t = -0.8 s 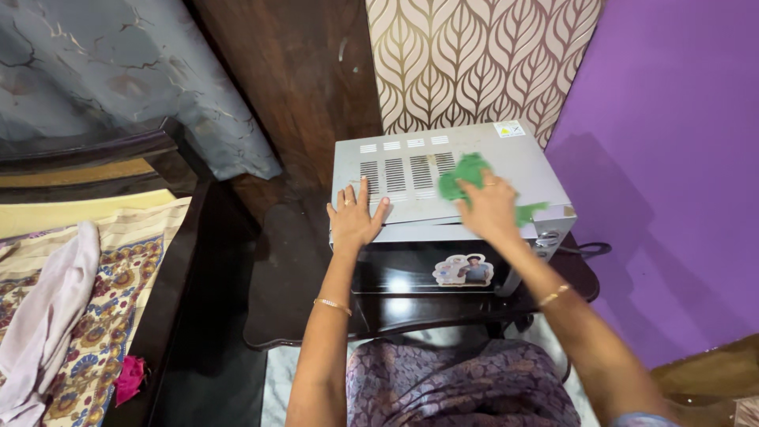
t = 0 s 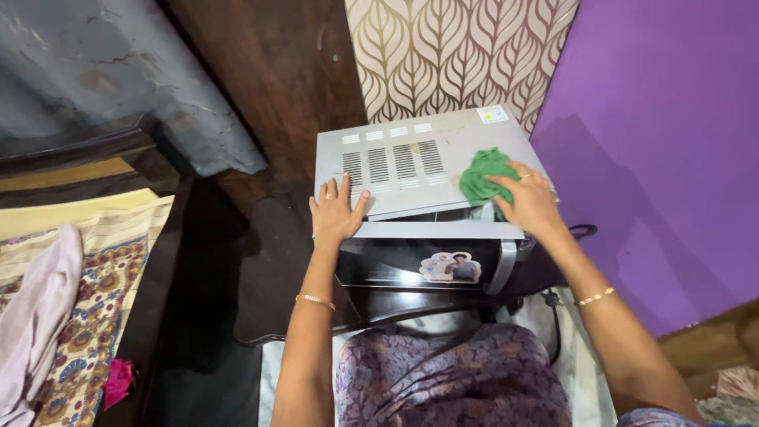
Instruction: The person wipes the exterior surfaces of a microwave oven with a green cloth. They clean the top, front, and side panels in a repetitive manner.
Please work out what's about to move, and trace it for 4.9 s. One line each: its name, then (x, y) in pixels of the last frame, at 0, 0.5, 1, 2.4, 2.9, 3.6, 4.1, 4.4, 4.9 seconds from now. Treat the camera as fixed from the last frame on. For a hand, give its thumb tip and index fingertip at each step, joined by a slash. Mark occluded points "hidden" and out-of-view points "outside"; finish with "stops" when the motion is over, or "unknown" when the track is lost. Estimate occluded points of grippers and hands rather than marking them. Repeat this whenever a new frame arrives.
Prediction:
green cloth: (486, 177) (485, 229) (465, 227) (437, 205) (367, 218) (477, 226) (471, 233) (475, 212) (452, 268)
left hand: (368, 195)/(344, 174) (369, 194)/(346, 178) (376, 203)/(351, 183) (365, 193)/(349, 180) (341, 185)/(343, 180) (367, 197)/(342, 181) stops
right hand: (495, 201)/(488, 179) (470, 257)/(476, 235) (459, 250)/(454, 241) (421, 230)/(430, 200) (357, 244)/(352, 224) (459, 251)/(467, 236) (459, 250)/(476, 232) (460, 236)/(470, 218) (450, 284)/(476, 252)

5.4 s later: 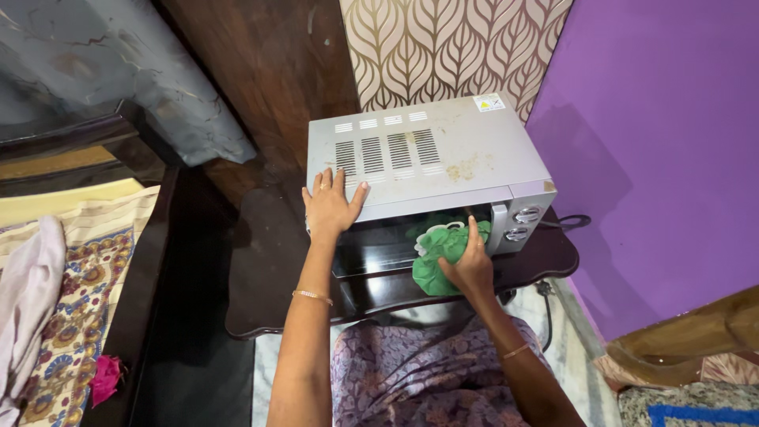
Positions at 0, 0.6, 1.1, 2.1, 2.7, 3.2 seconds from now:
green cloth: (446, 257) (446, 256) (447, 252) (414, 236) (411, 269) (370, 254)
right hand: (440, 259)/(474, 217) (441, 259)/(471, 217) (443, 259)/(475, 219) (419, 260)/(422, 231) (411, 277)/(391, 264) (339, 268)/(329, 258)

